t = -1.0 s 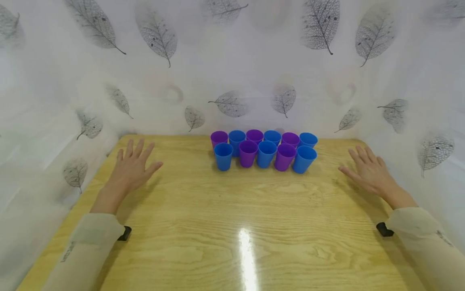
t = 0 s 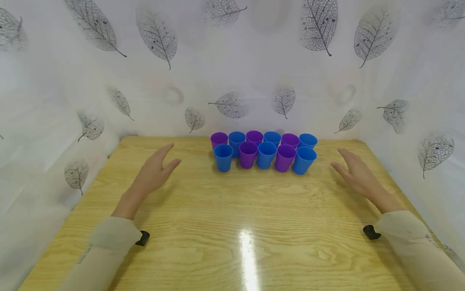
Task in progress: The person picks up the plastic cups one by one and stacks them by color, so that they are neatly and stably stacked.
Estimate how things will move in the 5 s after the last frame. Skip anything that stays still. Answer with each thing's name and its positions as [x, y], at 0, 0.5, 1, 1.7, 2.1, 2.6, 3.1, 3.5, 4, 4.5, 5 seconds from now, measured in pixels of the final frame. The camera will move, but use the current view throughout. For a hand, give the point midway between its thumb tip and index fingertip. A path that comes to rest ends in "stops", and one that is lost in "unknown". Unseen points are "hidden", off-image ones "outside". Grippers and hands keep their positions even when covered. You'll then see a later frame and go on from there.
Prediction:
blue plastic cup: [224, 158] [224, 158] [224, 158] [223, 158] [224, 158] [225, 160] [225, 166] [224, 172] [223, 178] [222, 184] [221, 185]
blue plastic cup: [304, 160] [304, 160] [304, 160] [304, 160] [304, 160] [306, 163] [310, 165] [309, 166] [299, 167] [284, 169] [261, 165]
left hand: [175, 151] [193, 150] [207, 151] [219, 151] [223, 152] [223, 155] [222, 161] [223, 166] [222, 173] [221, 178] [220, 180]
right hand: [336, 155] [327, 153] [320, 155] [307, 155] [306, 155] [307, 156] [312, 159] [310, 161] [300, 163] [285, 165] [262, 162]

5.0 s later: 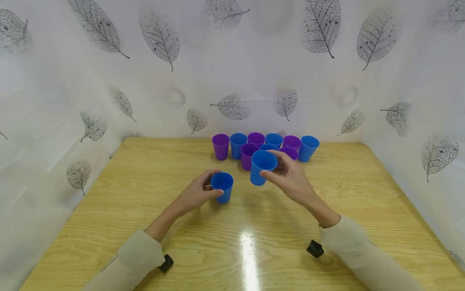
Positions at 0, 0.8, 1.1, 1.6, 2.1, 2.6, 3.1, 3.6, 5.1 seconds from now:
blue plastic cup: [262, 167] [230, 165] [225, 167] [223, 171] [220, 180] stops
right hand: [264, 164] [230, 161] [225, 162] [223, 166] [228, 167] [246, 164] [264, 158] [300, 142] [313, 143]

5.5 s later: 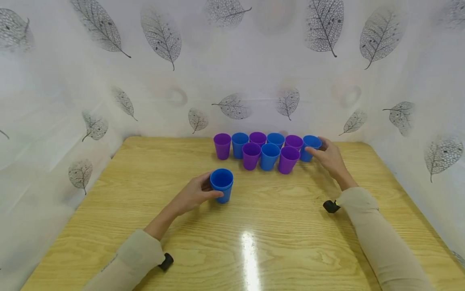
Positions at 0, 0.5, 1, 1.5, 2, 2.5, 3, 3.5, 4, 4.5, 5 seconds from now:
blue plastic cup: [310, 148] [315, 150] [327, 150] [328, 152] [320, 156] [302, 162] [282, 160] [262, 157] [238, 157] [222, 162] [222, 175]
right hand: [311, 142] [316, 142] [330, 143] [333, 145] [322, 149] [302, 155] [283, 154] [262, 152] [239, 151] [223, 156] [223, 160]

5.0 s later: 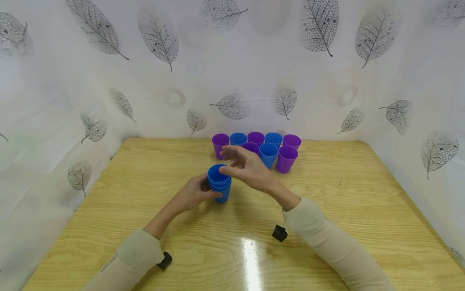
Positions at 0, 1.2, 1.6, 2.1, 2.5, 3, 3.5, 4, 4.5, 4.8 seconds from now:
blue plastic cup: [268, 154] [268, 154] [268, 154] [268, 154] [268, 154] [268, 156] [267, 158] [268, 155] [268, 161] [264, 163]
right hand: [221, 160] [259, 145] [271, 142] [276, 145] [274, 150] [270, 153] [269, 154] [269, 150] [268, 154] [264, 156]

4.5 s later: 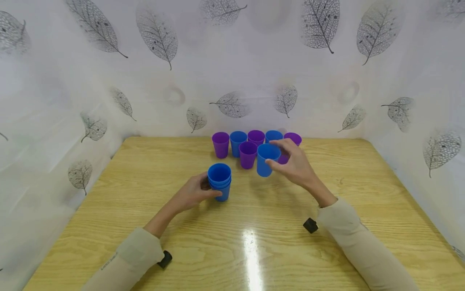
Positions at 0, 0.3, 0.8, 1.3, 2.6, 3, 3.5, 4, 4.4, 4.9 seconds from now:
blue plastic cup: [267, 160] [264, 162] [250, 156] [230, 154] [219, 171] stops
right hand: [268, 153] [264, 154] [250, 147] [230, 146] [236, 156] [260, 145] [278, 134] [281, 131] [278, 132] [274, 136]

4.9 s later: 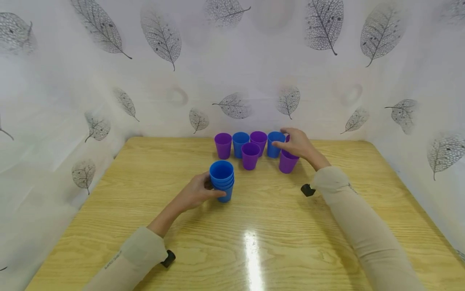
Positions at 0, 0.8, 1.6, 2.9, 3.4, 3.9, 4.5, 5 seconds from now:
blue plastic cup: [275, 145] [277, 143] [278, 134] [268, 162] [245, 163] [227, 157] [222, 158] [224, 161]
right hand: [277, 137] [278, 134] [281, 127] [267, 155] [243, 156] [225, 149] [221, 150] [225, 154]

